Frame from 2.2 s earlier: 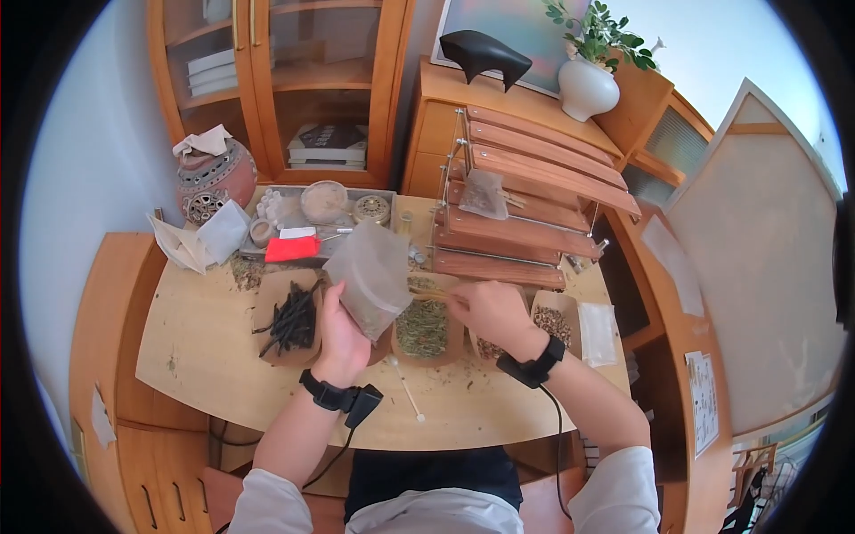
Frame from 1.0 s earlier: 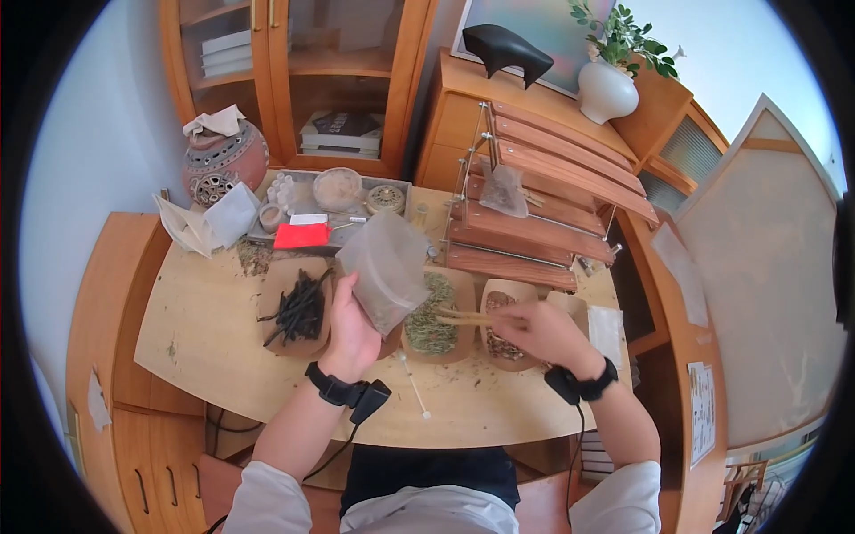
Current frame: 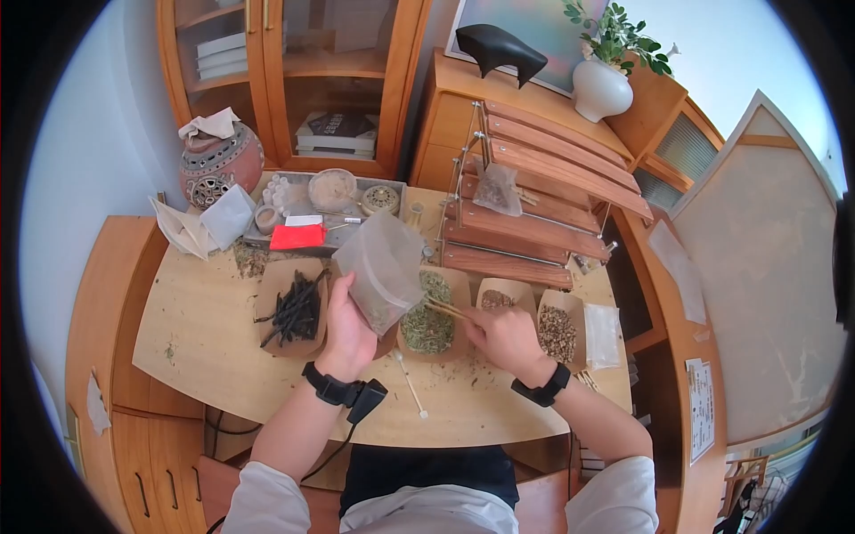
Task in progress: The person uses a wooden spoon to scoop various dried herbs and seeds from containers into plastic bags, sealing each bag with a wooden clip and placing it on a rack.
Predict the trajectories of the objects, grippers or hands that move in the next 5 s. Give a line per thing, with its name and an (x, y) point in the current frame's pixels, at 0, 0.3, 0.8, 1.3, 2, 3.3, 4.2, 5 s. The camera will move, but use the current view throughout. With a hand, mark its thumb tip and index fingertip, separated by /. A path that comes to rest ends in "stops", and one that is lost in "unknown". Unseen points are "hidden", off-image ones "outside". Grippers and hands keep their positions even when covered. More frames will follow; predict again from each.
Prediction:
wooden spoon-like tongs: (452, 310) (453, 306) (469, 284) (458, 278) (455, 323) (448, 315) (465, 265) (464, 306)
right hand: (471, 324)/(471, 317) (472, 322)/(470, 311) (498, 308)/(497, 298) (493, 297)/(490, 285) (478, 337)/(478, 333) (467, 324)/(467, 318) (495, 286)/(490, 280) (487, 311)/(485, 312)

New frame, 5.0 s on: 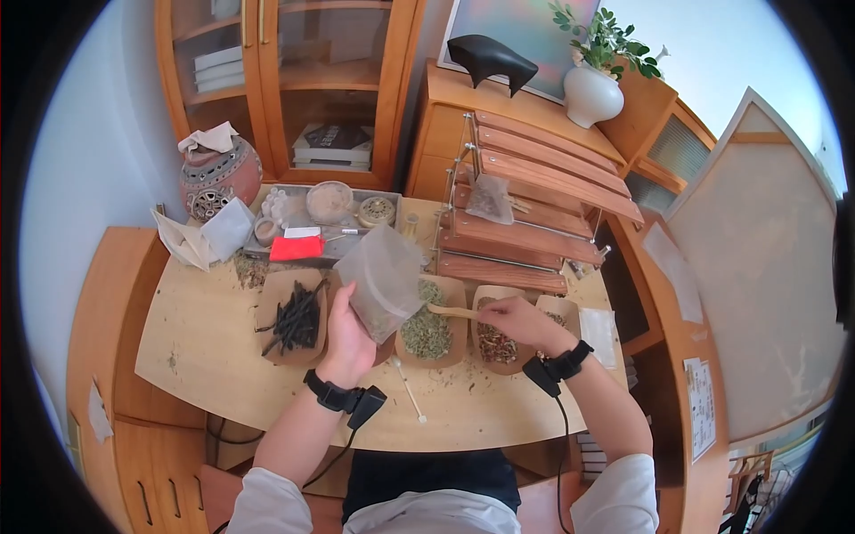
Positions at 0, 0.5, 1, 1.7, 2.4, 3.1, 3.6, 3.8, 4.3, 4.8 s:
wooden spoon-like tongs: (460, 312) (464, 330) (457, 331) (453, 313) (447, 286) (432, 310) (448, 306) (474, 298) (477, 317) (460, 325)
right hand: (482, 317)/(480, 318) (487, 344)/(488, 333) (474, 346)/(477, 339) (474, 328)/(472, 320) (477, 303)/(474, 299) (448, 319)/(444, 311) (468, 310)/(464, 300) (496, 298)/(496, 295) (503, 316)/(502, 313) (486, 340)/(488, 339)

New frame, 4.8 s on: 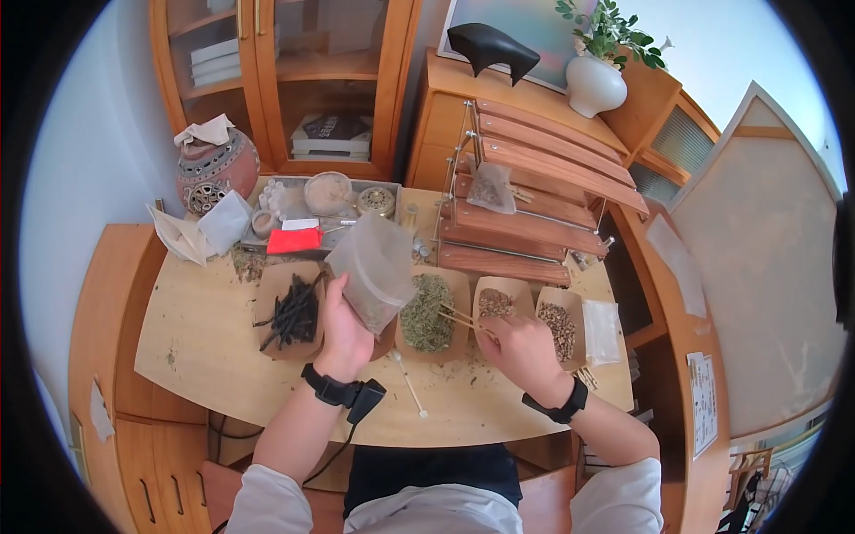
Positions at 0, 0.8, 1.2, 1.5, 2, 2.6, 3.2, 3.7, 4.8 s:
translucent plastic bag: (374, 271) (373, 271) (373, 271) (374, 274) (393, 278) (377, 274) (377, 273) (376, 274) (387, 277)
wooden spoon-like tongs: (461, 318) (454, 303) (451, 303) (459, 291) (443, 271) (446, 326) (465, 308) (453, 303) (462, 275)
right hand: (488, 333)/(491, 333) (474, 310)/(474, 311) (473, 310)/(469, 311) (486, 302)/(478, 309) (478, 284)/(476, 278) (470, 342)/(467, 335) (482, 316)/(485, 312) (470, 316)/(467, 305) (494, 296)/(489, 282)

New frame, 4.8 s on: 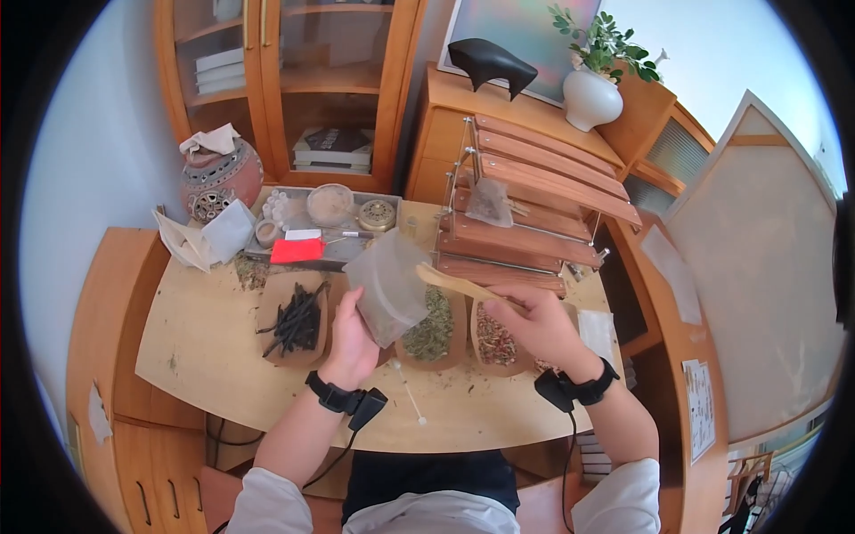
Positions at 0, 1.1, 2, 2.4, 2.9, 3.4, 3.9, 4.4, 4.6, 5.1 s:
translucent plastic bag: (389, 287) (373, 281) (374, 283) (377, 285) (391, 287) (376, 273) (381, 318) (391, 381) (422, 414) (396, 414)
wooden spoon-like tongs: (461, 286) (459, 311) (448, 323) (461, 306) (449, 287) (464, 343) (491, 370) stops
left hand: (359, 286)/(382, 276) (344, 284)/(366, 269) (347, 283)/(368, 269) (350, 285)/(370, 272) (360, 286)/(383, 274) (345, 276)/(373, 262) (353, 321)/(390, 316) (365, 391)/(394, 383) (394, 424)/(424, 410) (369, 420)/(394, 410)
right hand: (491, 305)/(487, 292) (479, 315)/(478, 307) (468, 326)/(464, 331) (494, 313)/(483, 321) (486, 305)/(480, 298) (485, 369)/(485, 357) (505, 399)/(498, 387) stops

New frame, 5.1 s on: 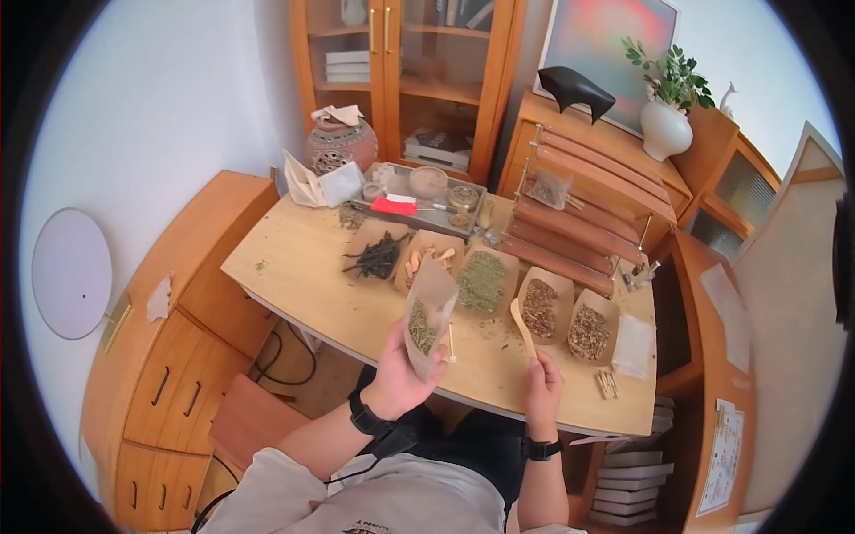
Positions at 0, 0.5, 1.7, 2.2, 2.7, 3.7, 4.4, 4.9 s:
translucent plastic bag: (429, 316) (430, 226) (447, 227) (461, 236) (450, 231) (440, 224) (442, 225) (447, 232)
wooden spoon-like tongs: (524, 330) (504, 318) (493, 276) (513, 237) (512, 250) (507, 266) (496, 283) (511, 262)
left hand: (406, 315)/(428, 312) (405, 219)/(426, 220) (425, 219)/(445, 219) (437, 230)/(455, 231) (425, 228)/(445, 225) (419, 223)/(437, 220) (420, 223)/(437, 220) (427, 227)/(444, 225)
right hand: (533, 362)/(529, 350) (521, 338)/(525, 327) (509, 293)/(512, 287) (532, 258)/(535, 255) (539, 271)/(540, 271) (527, 272)/(528, 274) (511, 291)/(512, 296) (533, 273)/(523, 284)

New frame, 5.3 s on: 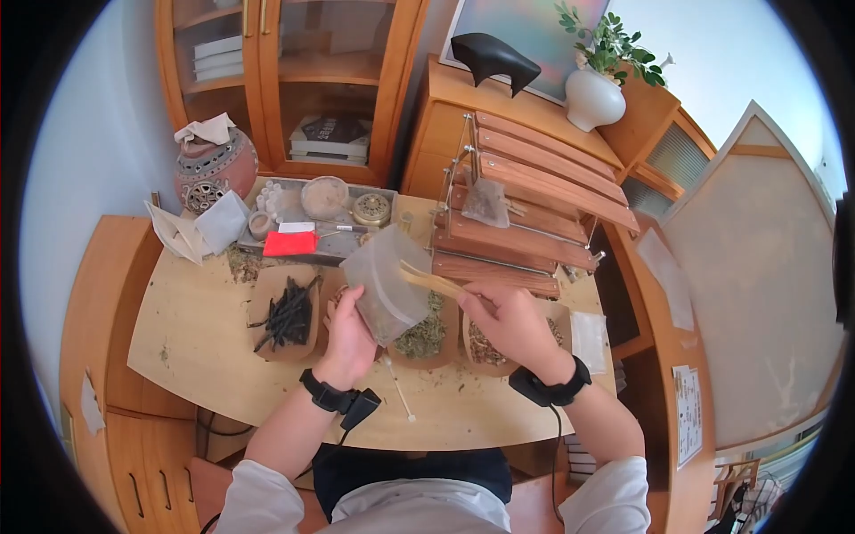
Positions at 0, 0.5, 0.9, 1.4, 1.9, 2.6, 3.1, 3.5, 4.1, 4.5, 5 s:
translucent plastic bag: (387, 283) (374, 278) (373, 280) (370, 279) (385, 282) (364, 274) (364, 275) (365, 276) (368, 278) (369, 280) (377, 281)
wooden spoon-like tongs: (440, 284) (467, 337) (437, 328) (442, 315) (433, 279) (421, 331) (438, 315) (455, 314) (435, 312) (454, 281) (456, 284)
left hand: (360, 285)/(378, 273) (347, 283)/(366, 269) (346, 282)/(365, 269) (345, 281)/(365, 269) (358, 286)/(378, 274) (337, 280)/(356, 266) stops
right hand: (468, 297)/(469, 293) (490, 340)/(492, 345) (460, 331)/(458, 343) (468, 324)/(461, 330) (471, 292)/(465, 292) (444, 341)/(453, 345) (458, 323)/(464, 326) (480, 316)/(483, 321) (463, 321)/(459, 325) (489, 294)/(480, 304) (492, 300)/(491, 300)

